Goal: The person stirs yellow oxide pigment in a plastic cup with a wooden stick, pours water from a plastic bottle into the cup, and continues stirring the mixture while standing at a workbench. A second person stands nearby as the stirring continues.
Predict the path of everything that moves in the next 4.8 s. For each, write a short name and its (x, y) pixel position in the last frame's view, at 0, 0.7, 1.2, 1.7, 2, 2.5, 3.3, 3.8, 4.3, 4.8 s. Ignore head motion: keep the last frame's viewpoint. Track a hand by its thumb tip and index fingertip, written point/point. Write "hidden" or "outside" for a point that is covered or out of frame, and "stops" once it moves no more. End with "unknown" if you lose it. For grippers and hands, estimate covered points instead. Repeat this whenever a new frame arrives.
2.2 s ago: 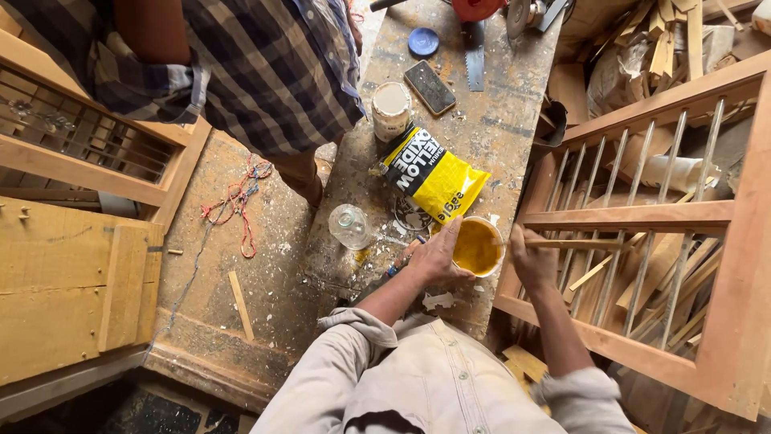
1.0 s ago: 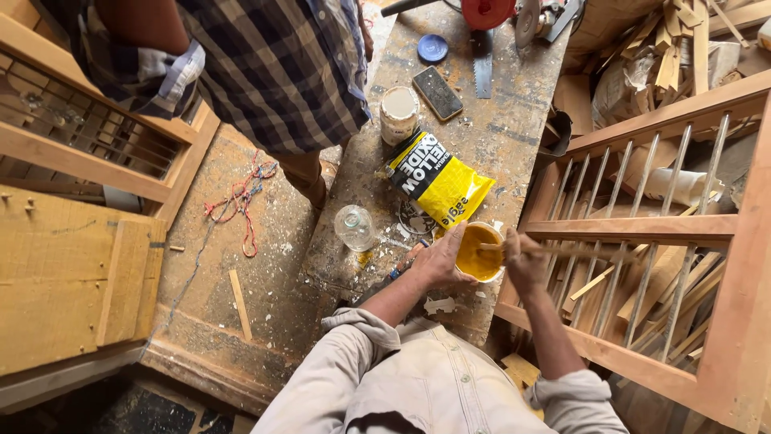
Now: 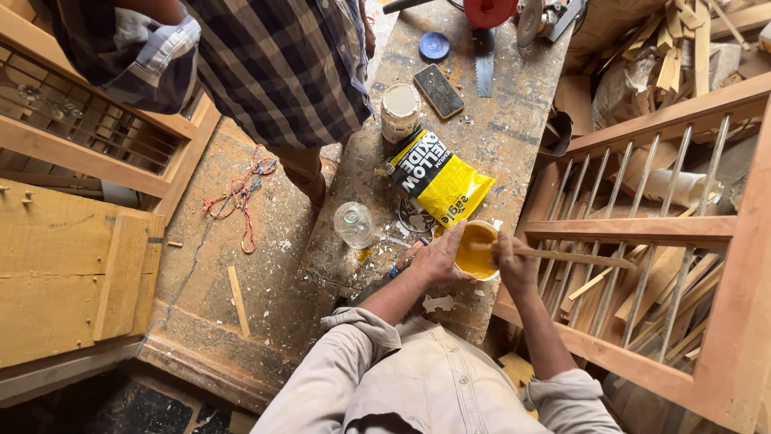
wooden stirring stick: (553, 254) (577, 271) (580, 267) (567, 249) (555, 270) (551, 269) (568, 242) (548, 282) (535, 250) (551, 261)
right hand: (507, 235)/(497, 249) (522, 252)/(516, 272) (527, 243)/(516, 259) (521, 231)/(518, 255) (500, 253)/(502, 277) (497, 255)/(498, 278) (507, 240)/(519, 261) (504, 260)/(504, 279) (486, 240)/(486, 258) (501, 240)/(495, 263)

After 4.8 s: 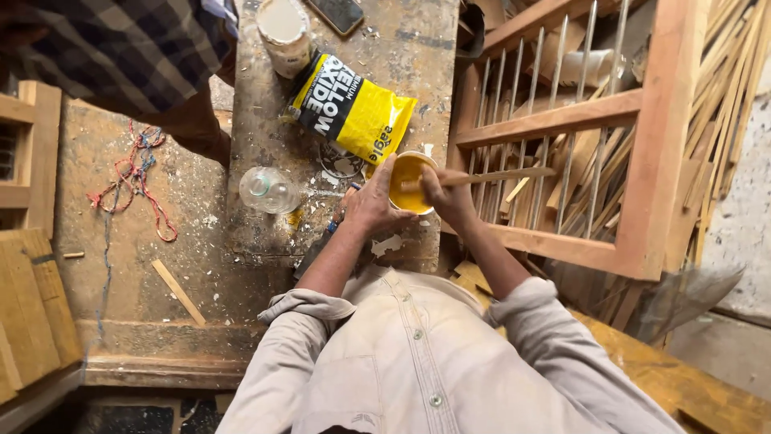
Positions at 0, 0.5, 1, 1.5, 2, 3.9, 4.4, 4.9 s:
wooden stirring stick: (479, 178) (491, 184) (496, 185) (498, 171) (490, 157) (492, 184) (488, 186) (508, 166)
right hand: (427, 168)/(426, 193) (440, 174)/(435, 195) (451, 176)/(444, 195) (451, 163)/(444, 176) (440, 152)/(434, 173) (437, 175)/(436, 196) (441, 180)/(440, 201) (455, 162)/(455, 188)

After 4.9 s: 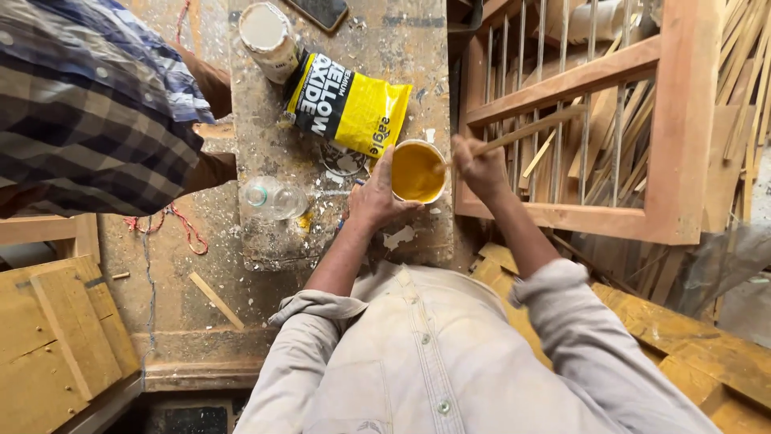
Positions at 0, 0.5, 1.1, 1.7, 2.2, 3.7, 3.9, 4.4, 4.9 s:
wooden stirring stick: (508, 137) (506, 143) (502, 148) (496, 130) (494, 153) (475, 137) (489, 174) (488, 159) (483, 172)
right hand: (453, 141)/(456, 168) (449, 139)/(441, 158) (450, 153)/(456, 178) (441, 129)/(438, 154) (443, 153)/(442, 176) (428, 134)/(430, 156) (433, 165)/(434, 185) (428, 161)/(435, 184) (424, 165)/(433, 188)

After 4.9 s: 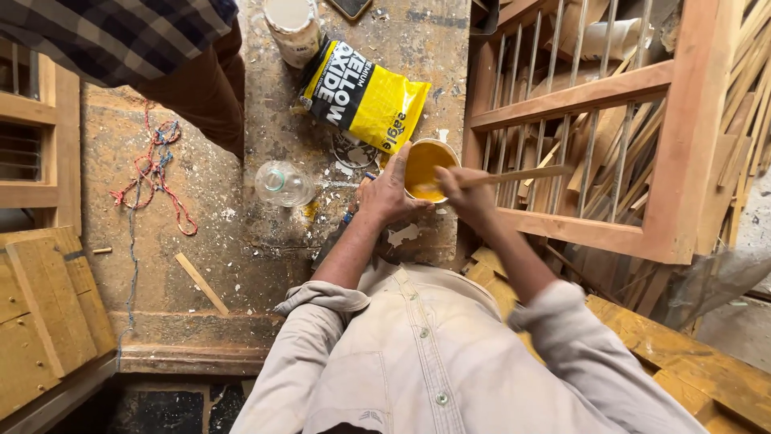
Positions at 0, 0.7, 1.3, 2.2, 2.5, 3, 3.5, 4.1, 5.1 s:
wooden stirring stick: (496, 178) (522, 177) (539, 171) (512, 174) (518, 165) (496, 167) (502, 176) (511, 159) (503, 150)
right hand: (439, 166)/(445, 190) (474, 156)/(461, 170) (479, 156)/(467, 178) (457, 160)/(452, 181) (463, 148)/(454, 165) (442, 154)/(440, 175) (440, 165)/(441, 183) (451, 163)/(455, 184) (457, 156)/(462, 174)

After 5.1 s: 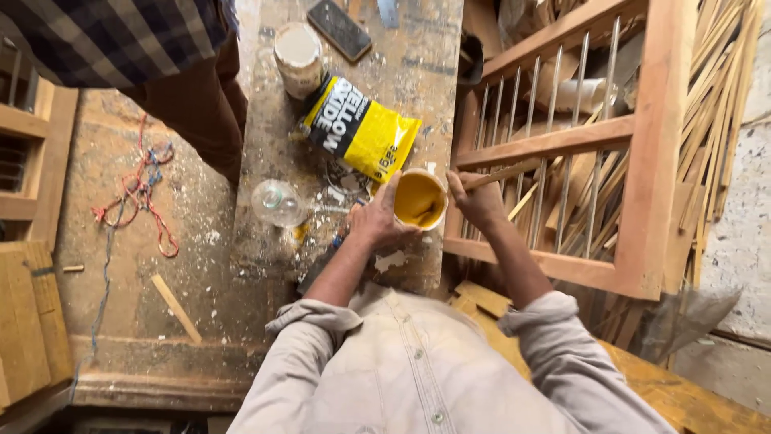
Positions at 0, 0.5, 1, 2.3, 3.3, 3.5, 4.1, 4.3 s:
wooden stirring stick: (487, 180) (490, 169) (498, 213) (503, 197) (484, 196) (504, 190) (471, 188) (500, 185)
right hand: (444, 185)/(449, 202) (438, 173)/(440, 194) (456, 185)/(450, 204) (447, 192)/(445, 213) (437, 180)/(434, 198) (447, 188)/(446, 207) (428, 172)/(428, 195) (445, 189)/(449, 212)

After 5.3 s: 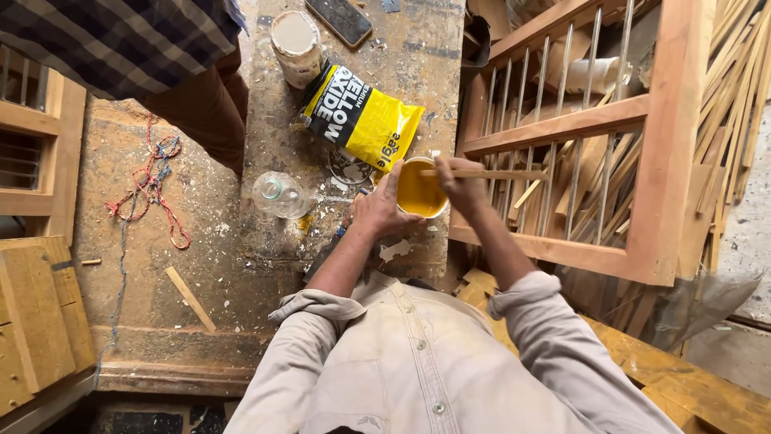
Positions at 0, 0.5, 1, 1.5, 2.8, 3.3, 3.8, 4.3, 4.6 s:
wooden stirring stick: (484, 174) (489, 181) (510, 178) (512, 184) (494, 188) (492, 190) (491, 181) (502, 164) (505, 179)
right hand: (441, 163)/(444, 185) (439, 170)/(438, 191) (450, 179)/(447, 198) (459, 168)/(452, 186) (437, 182)/(437, 200) (448, 178)/(449, 199) (454, 172)/(456, 192) (449, 163)/(449, 184) (450, 174)/(450, 195)

